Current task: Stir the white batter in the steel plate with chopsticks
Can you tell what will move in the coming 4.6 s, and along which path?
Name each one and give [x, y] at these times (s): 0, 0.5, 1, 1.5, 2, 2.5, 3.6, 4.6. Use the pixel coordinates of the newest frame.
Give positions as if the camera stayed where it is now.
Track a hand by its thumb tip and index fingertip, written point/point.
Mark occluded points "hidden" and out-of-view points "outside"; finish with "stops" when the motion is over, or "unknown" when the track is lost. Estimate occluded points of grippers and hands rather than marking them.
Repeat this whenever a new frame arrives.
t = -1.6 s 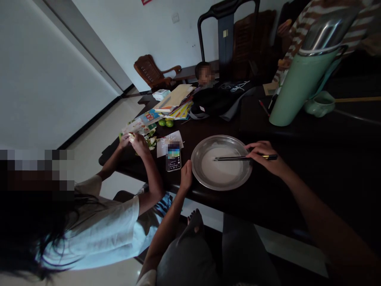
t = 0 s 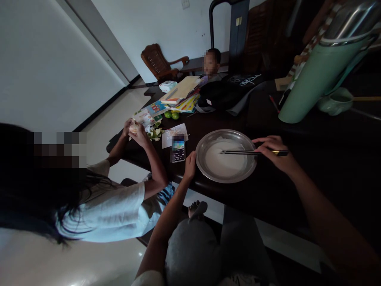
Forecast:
pair of black chopsticks: [254, 153] [264, 153] [268, 157] [265, 158] [257, 156] [252, 157] [268, 154] [257, 158]
right hand: [259, 147]/[255, 154] [267, 143]/[262, 155] [273, 143]/[265, 157] [270, 144]/[262, 157] [263, 145]/[256, 155] [259, 148]/[253, 156] [269, 143]/[263, 155] [264, 147]/[258, 156]

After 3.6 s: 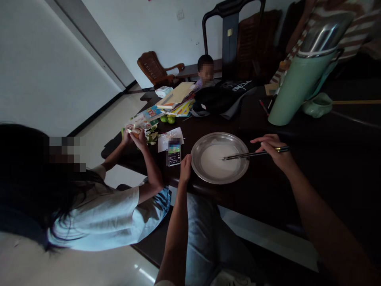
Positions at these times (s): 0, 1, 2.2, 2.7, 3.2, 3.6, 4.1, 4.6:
pair of black chopsticks: [256, 154] [246, 158] [251, 159] [245, 157] [247, 154] [250, 153] [259, 153] [254, 157]

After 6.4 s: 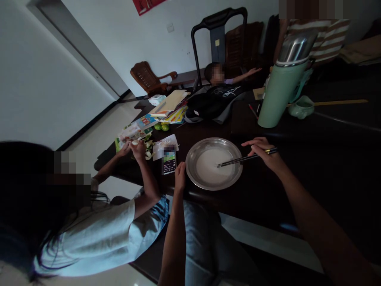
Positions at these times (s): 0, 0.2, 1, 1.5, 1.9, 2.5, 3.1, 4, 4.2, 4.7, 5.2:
pair of black chopsticks: [247, 158] [241, 155] [233, 159] [236, 156] [241, 156] [241, 161] [245, 155] [239, 160] [246, 155] [241, 157] [239, 156]
right hand: [247, 147]/[244, 157] [244, 149]/[242, 156] [238, 153]/[235, 158] [240, 150]/[237, 157] [243, 149]/[240, 156] [243, 150]/[240, 159] [245, 147]/[242, 156] [243, 150]/[240, 158] [245, 147]/[241, 155] [242, 150]/[240, 157] [242, 150]/[240, 156]

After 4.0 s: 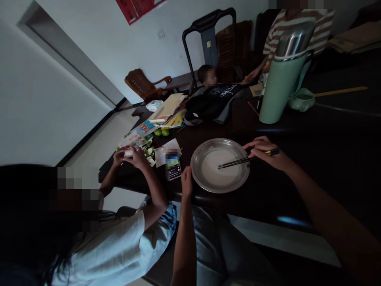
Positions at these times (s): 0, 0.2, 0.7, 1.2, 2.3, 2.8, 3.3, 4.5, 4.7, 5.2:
pair of black chopsticks: [249, 160] [255, 153] [250, 157] [248, 155] [246, 156] [256, 154] [248, 161] [245, 157] [254, 157] [244, 160]

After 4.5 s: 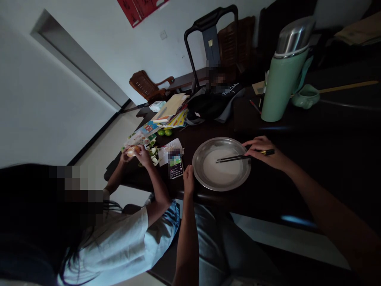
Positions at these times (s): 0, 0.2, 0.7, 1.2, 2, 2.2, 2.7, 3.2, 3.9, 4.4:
pair of black chopsticks: [246, 156] [255, 157] [245, 160] [256, 155] [256, 156] [244, 160] [255, 156] [252, 161] [257, 158] [246, 159]

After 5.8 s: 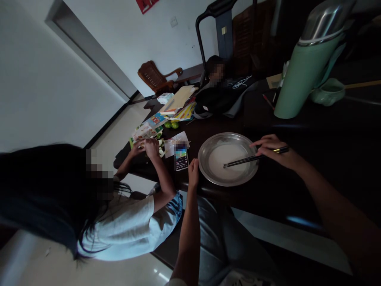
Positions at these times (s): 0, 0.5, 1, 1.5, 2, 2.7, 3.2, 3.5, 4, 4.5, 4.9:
pair of black chopsticks: [256, 157] [254, 154] [264, 151] [256, 155] [261, 150] [260, 151] [269, 152] [265, 150] [265, 154] [255, 153] [257, 151]
right hand: [259, 147]/[256, 156] [259, 148]/[256, 154] [262, 145]/[258, 152] [260, 148]/[258, 154] [263, 144]/[259, 152] [263, 145]/[260, 152] [266, 141]/[263, 152] [264, 143]/[261, 151] [263, 143]/[260, 153] stops

